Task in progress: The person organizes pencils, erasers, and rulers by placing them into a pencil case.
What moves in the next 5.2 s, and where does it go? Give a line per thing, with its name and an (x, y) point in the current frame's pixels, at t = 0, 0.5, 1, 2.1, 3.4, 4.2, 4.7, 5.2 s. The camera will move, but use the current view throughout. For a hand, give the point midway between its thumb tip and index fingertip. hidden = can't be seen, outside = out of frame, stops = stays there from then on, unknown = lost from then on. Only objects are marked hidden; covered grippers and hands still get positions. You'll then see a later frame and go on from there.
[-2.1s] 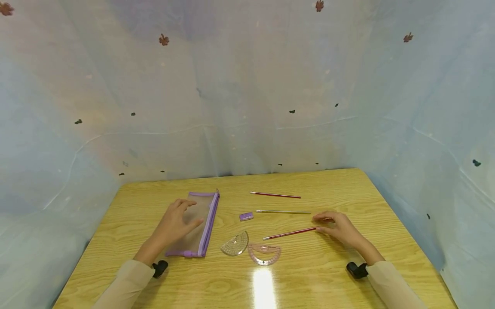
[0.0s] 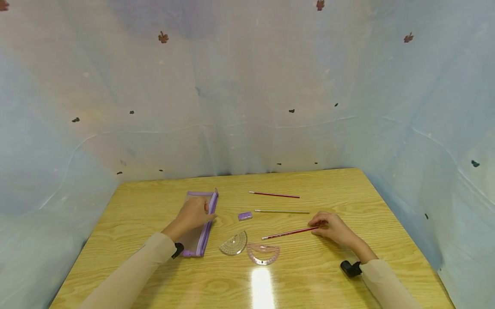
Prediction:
red pencil: (290, 233) (290, 233) (290, 232) (291, 231) (290, 230) (286, 221) (280, 217) (276, 216)
right hand: (307, 230) (307, 230) (307, 230) (309, 228) (310, 234) (306, 228) (300, 225) (295, 224)

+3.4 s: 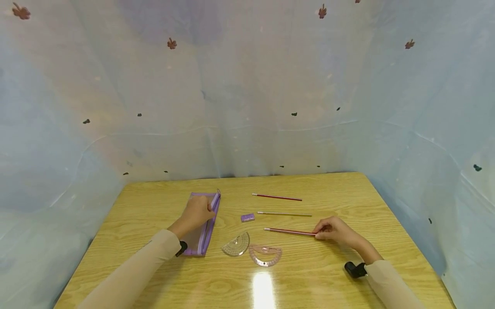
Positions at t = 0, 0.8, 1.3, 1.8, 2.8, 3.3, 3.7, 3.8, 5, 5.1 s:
red pencil: (292, 232) (288, 223) (282, 219) (278, 218) (268, 215) (263, 214) (261, 214) (260, 214) (250, 211) (248, 210)
right hand: (312, 236) (308, 231) (302, 227) (297, 225) (286, 223) (282, 222) (280, 220) (280, 219) (267, 215) (266, 215)

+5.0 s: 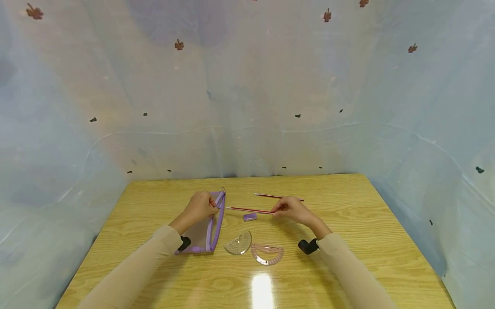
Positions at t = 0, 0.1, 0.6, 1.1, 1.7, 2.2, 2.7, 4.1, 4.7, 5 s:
red pencil: (253, 210) (251, 210) (245, 208) (240, 207) (233, 204) (232, 204) (230, 204) (228, 208) (227, 214) hidden
right hand: (270, 215) (268, 214) (263, 213) (258, 212) (248, 210) (242, 209) (238, 209) (232, 213) (228, 218) (224, 220)

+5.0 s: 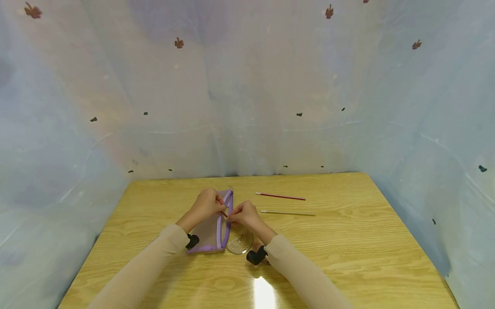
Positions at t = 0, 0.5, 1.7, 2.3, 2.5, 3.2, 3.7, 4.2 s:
right hand: (225, 220) (221, 223) (223, 220) (225, 217) (227, 216) (236, 212) (246, 208) (254, 205)

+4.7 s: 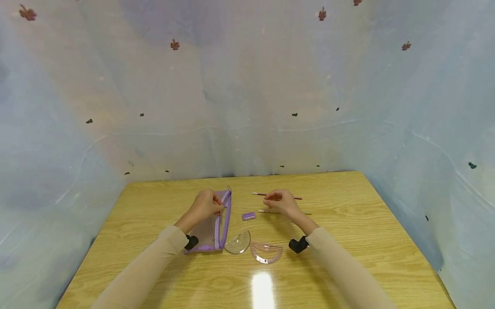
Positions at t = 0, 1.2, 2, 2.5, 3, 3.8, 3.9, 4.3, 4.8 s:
yellow pencil: (274, 212) (274, 212) (274, 212) (284, 211) (286, 211) (286, 212) (285, 212) (283, 210) (280, 207)
right hand: (262, 202) (292, 208) (301, 213) (302, 215) (303, 213) (303, 215) (303, 215) (303, 214) (299, 212)

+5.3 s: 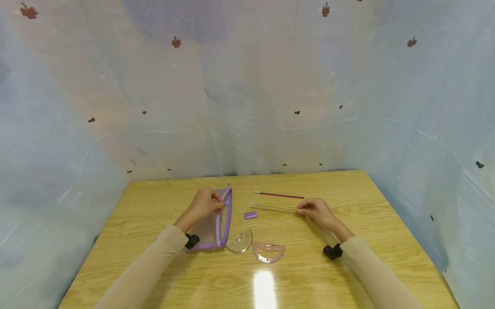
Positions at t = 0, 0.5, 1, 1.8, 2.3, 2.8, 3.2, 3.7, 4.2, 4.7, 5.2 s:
yellow pencil: (276, 207) (268, 206) (263, 205) (258, 204) (254, 203) (249, 203) (246, 202) (243, 200) (241, 200) (239, 200) (237, 201)
right hand: (295, 211) (286, 210) (281, 208) (277, 207) (273, 206) (268, 205) (265, 204) (260, 203) (257, 203) (252, 203) (247, 204)

